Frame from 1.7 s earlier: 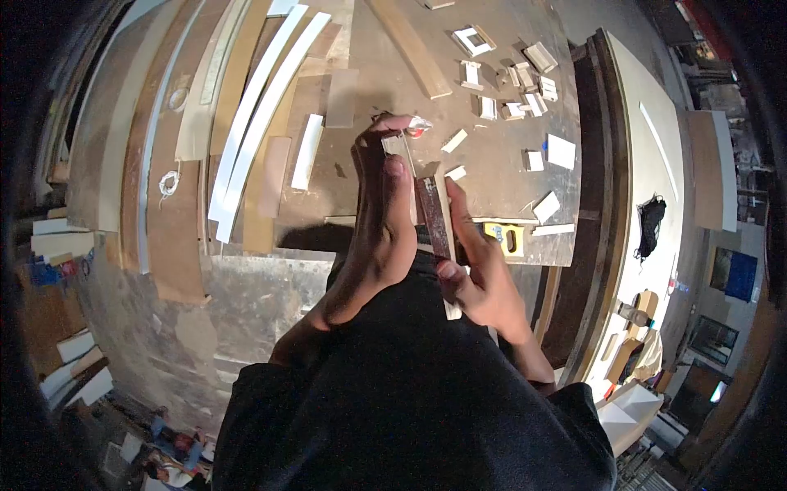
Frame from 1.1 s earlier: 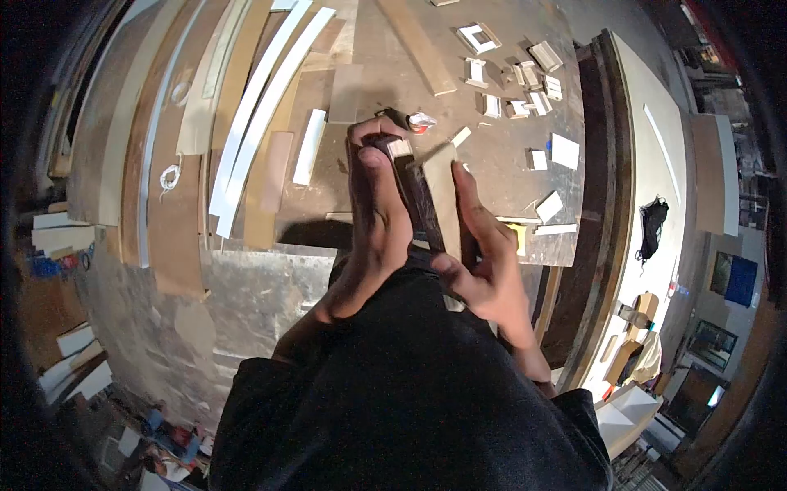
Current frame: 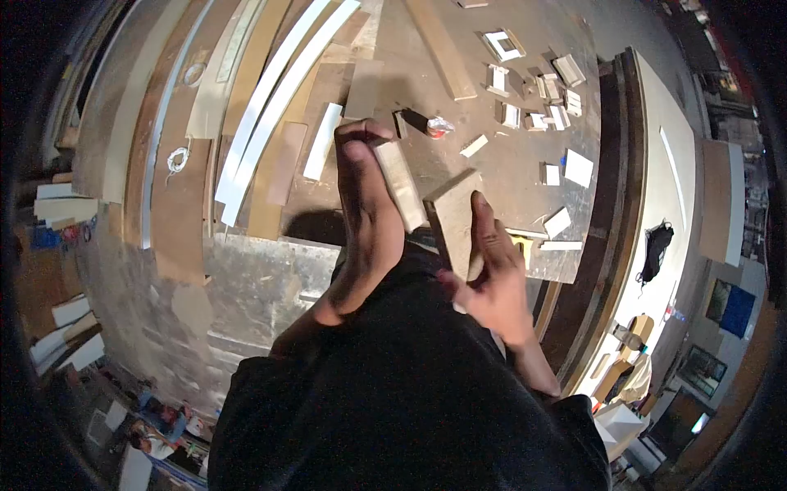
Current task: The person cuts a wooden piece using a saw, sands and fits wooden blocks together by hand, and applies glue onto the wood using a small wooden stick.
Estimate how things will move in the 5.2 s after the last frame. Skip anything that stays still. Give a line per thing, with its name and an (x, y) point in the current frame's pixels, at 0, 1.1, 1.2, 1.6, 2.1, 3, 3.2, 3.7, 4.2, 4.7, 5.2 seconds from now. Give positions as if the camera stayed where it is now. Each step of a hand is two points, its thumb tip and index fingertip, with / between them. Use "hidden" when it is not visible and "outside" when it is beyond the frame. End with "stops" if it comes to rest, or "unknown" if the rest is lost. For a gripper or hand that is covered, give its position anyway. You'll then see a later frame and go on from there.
wooden sanding block: (455, 225) (482, 224) (460, 232) (467, 235) (500, 232) (527, 238) (502, 228) (497, 221) (512, 220) (492, 205) (475, 210)
wide rectangular plywood piece: (401, 185) (399, 186) (406, 186) (418, 196) (409, 206) (430, 203) (431, 197) (440, 189) (459, 200) (432, 189) (408, 210)
left hand: (341, 142)/(383, 136) (330, 157)/(388, 125) (338, 161)/(401, 137) (356, 158)/(409, 144) (328, 165)/(396, 137) (388, 208)/(370, 139) (429, 200)/(395, 130) (442, 220)/(399, 128) (453, 243)/(445, 162) (438, 228)/(429, 178) (442, 221)/(432, 182)
right hand: (441, 273)/(480, 194) (451, 289)/(509, 197) (437, 297)/(490, 209) (449, 279)/(493, 226) (468, 263)/(510, 230) (474, 253)/(549, 245) (461, 253)/(525, 217) (448, 273)/(526, 203) (453, 275)/(536, 201) (447, 263)/(511, 186) (442, 267)/(502, 196)

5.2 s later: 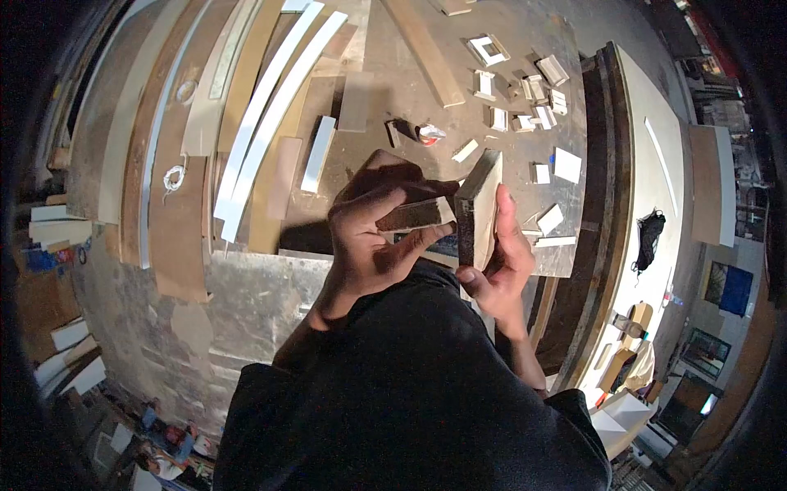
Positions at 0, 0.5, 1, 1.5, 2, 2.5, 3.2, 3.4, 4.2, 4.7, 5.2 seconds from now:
wooden sanding block: (477, 211) (514, 220) (499, 230) (515, 230) (541, 239) (536, 207) (547, 180) (547, 179) (540, 176) stops
wide rectangular plywood piece: (418, 215) (438, 211) (440, 234) (445, 242) (457, 258) hidden hidden hidden hidden hidden (465, 194)
left hand: (449, 223)/(439, 188) (449, 229)/(427, 195) (466, 260)/(446, 242) (467, 257)/(450, 237) (468, 275)/(450, 260) (200, 284)/(214, 271) (276, 370)/(279, 338) (282, 399)/(280, 364) (218, 243)/(236, 213) (326, 229)/(345, 192) (454, 172)/(463, 164)
right hand: (449, 266)/(501, 197) (477, 282)/(520, 202) (488, 277)/(504, 211) (484, 277)/(505, 212) (490, 277)/(518, 218) (510, 218)/(533, 207) (512, 192)/(538, 183) (513, 192)/(537, 182) (476, 185)/(475, 177) (477, 184)/(477, 180) (479, 160)/(474, 144)

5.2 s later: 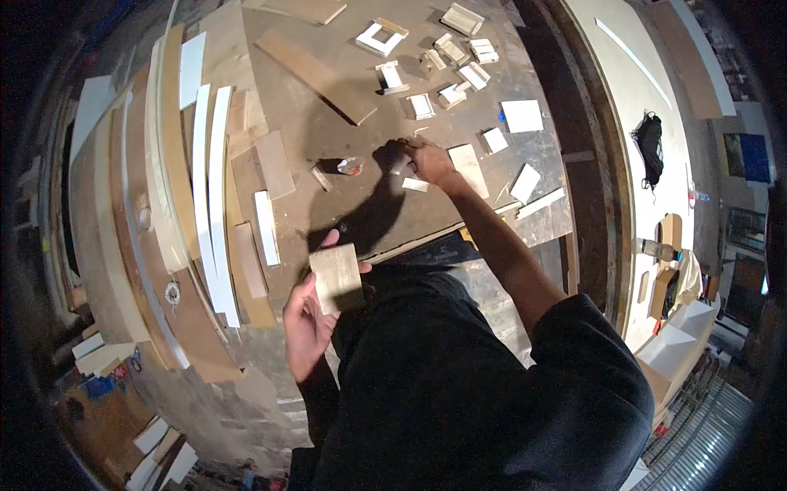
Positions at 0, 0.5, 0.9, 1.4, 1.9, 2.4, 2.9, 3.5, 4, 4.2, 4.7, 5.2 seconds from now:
wide rectangular plywood piece: (336, 279) (337, 271) (359, 278) (369, 299) (381, 310) (377, 310) (369, 310) (368, 310) (348, 314) (342, 312) (336, 317) (314, 279)
small plywood strip: (414, 185) (411, 184) (391, 208) (387, 253) (407, 259) (409, 257) (404, 260) (404, 263) (387, 263) (381, 265) (380, 265) (363, 258)
left hand: (306, 274)/(333, 239) (300, 259)/(341, 233) (321, 262)/(367, 244) (331, 275)/(385, 263) (341, 270)/(407, 275) (339, 266)/(408, 275) (338, 269)/(405, 270) (338, 267)/(399, 260) (318, 270)/(380, 270) (310, 271)/(372, 266) (314, 272)/(370, 291) (297, 266)/(314, 252)
right hand: (412, 164)/(401, 149) (414, 192)/(418, 175) (400, 219)/(400, 208) (402, 254)/(385, 238) (440, 304)/(382, 241) (441, 304)/(382, 239) (436, 313)/(385, 242) (431, 316)/(387, 244) (408, 316)/(367, 248) (403, 318)/(361, 249) (399, 316)/(360, 252) (384, 290)/(340, 246)

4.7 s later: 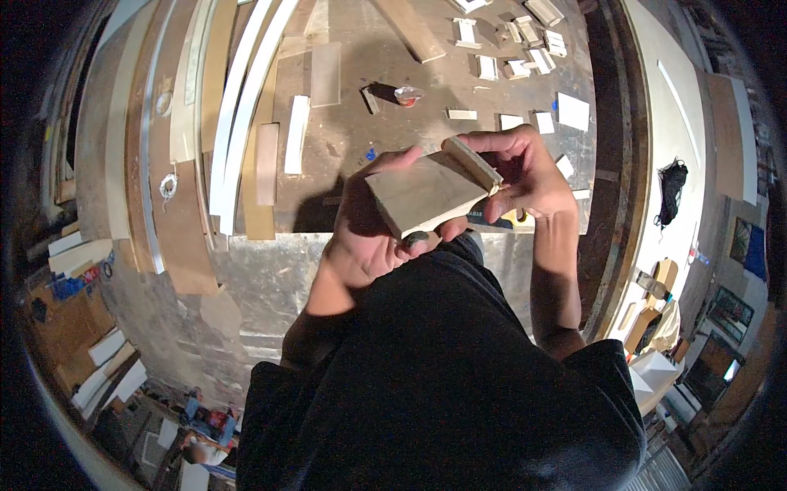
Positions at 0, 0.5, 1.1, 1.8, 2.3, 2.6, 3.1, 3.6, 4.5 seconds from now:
wide rectangular plywood piece: (427, 194) (358, 181) (327, 159) (318, 156) stops
small plywood strip: (472, 163) (454, 152) (367, 157) (352, 156) (361, 152) (369, 139) (371, 118) (389, 120) (392, 124)
wooden glue stick: (409, 93) (409, 93) (409, 93) (409, 93) (409, 93) (409, 93) (409, 93) (415, 97) (424, 101)
left hand: (409, 141)/(471, 177) (344, 162)/(361, 156) (331, 152)/(322, 143) (300, 183)/(345, 120) (342, 164)/(370, 114) (352, 146)/(369, 105) (373, 134)/(371, 98) (392, 135)/(394, 102) (395, 136)/(397, 107)
right hand: (481, 221)/(453, 145) (478, 185)/(427, 136) (379, 160)/(370, 163) (383, 140)/(335, 161) (397, 138)/(354, 161) (394, 119)/(354, 143) (410, 95)/(424, 90) (414, 90)/(415, 87) (432, 86)/(430, 96)

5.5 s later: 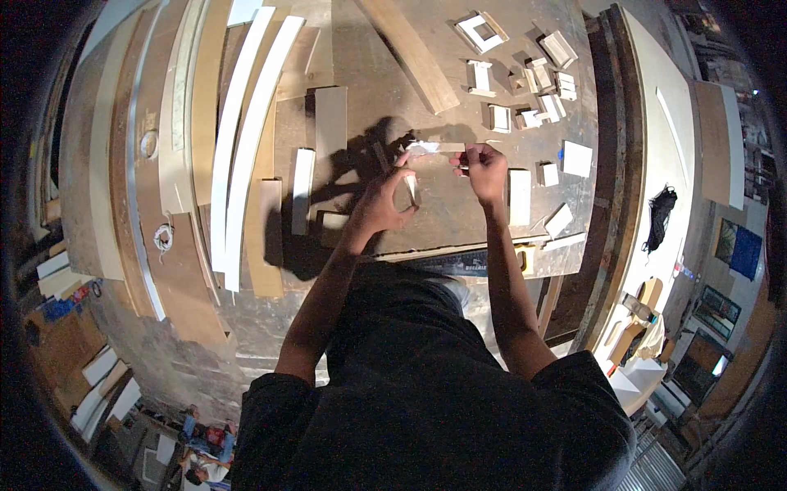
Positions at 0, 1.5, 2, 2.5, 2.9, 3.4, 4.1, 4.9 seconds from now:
small plywood strip: (409, 189) (474, 394) (487, 413) (505, 406) (498, 396) (493, 392) (482, 368) (404, 187)
wooden glue stick: (443, 147) (537, 395) (557, 360) (566, 341) (573, 338) (570, 343) (566, 312) (424, 150)
left hand: (414, 208)/(415, 174) (450, 428)/(476, 348) (466, 451)/(496, 379) (482, 423)/(510, 388) (474, 424)/(503, 371) (471, 417)/(490, 365) (465, 395)/(475, 336) (412, 200)/(404, 161)
right hand: (469, 144)/(462, 151) (585, 410)/(598, 395) (600, 373)/(605, 362) (613, 341)/(607, 337) (621, 342)/(614, 338) (619, 349)/(609, 340) (612, 313)/(603, 308) (439, 151)/(440, 148)

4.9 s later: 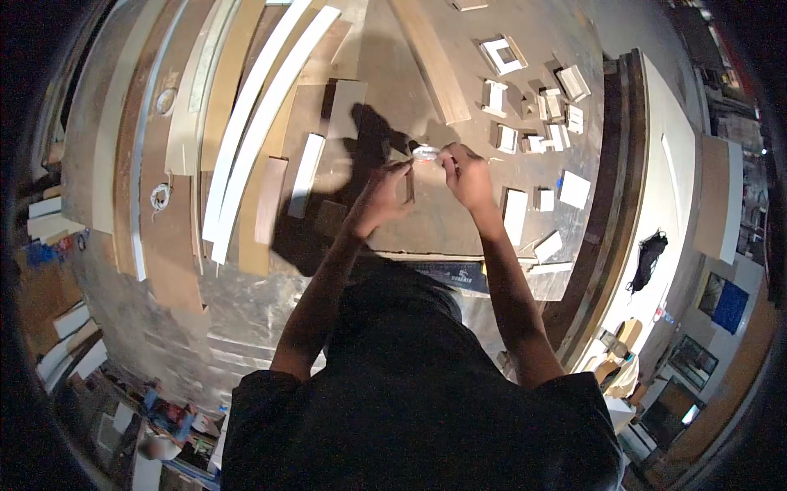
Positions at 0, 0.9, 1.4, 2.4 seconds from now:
small plywood strip: (407, 185) (416, 182) (422, 187) (481, 378)
wooden glue stick: (432, 153) (442, 149) (506, 196) (509, 384)
left hand: (412, 199)/(411, 160) (417, 189)/(418, 156) (415, 204)/(417, 161) (439, 441)/(482, 295)
right hand: (446, 156)/(448, 153) (459, 147)/(459, 146) (539, 209)/(541, 200) (526, 431)/(542, 411)

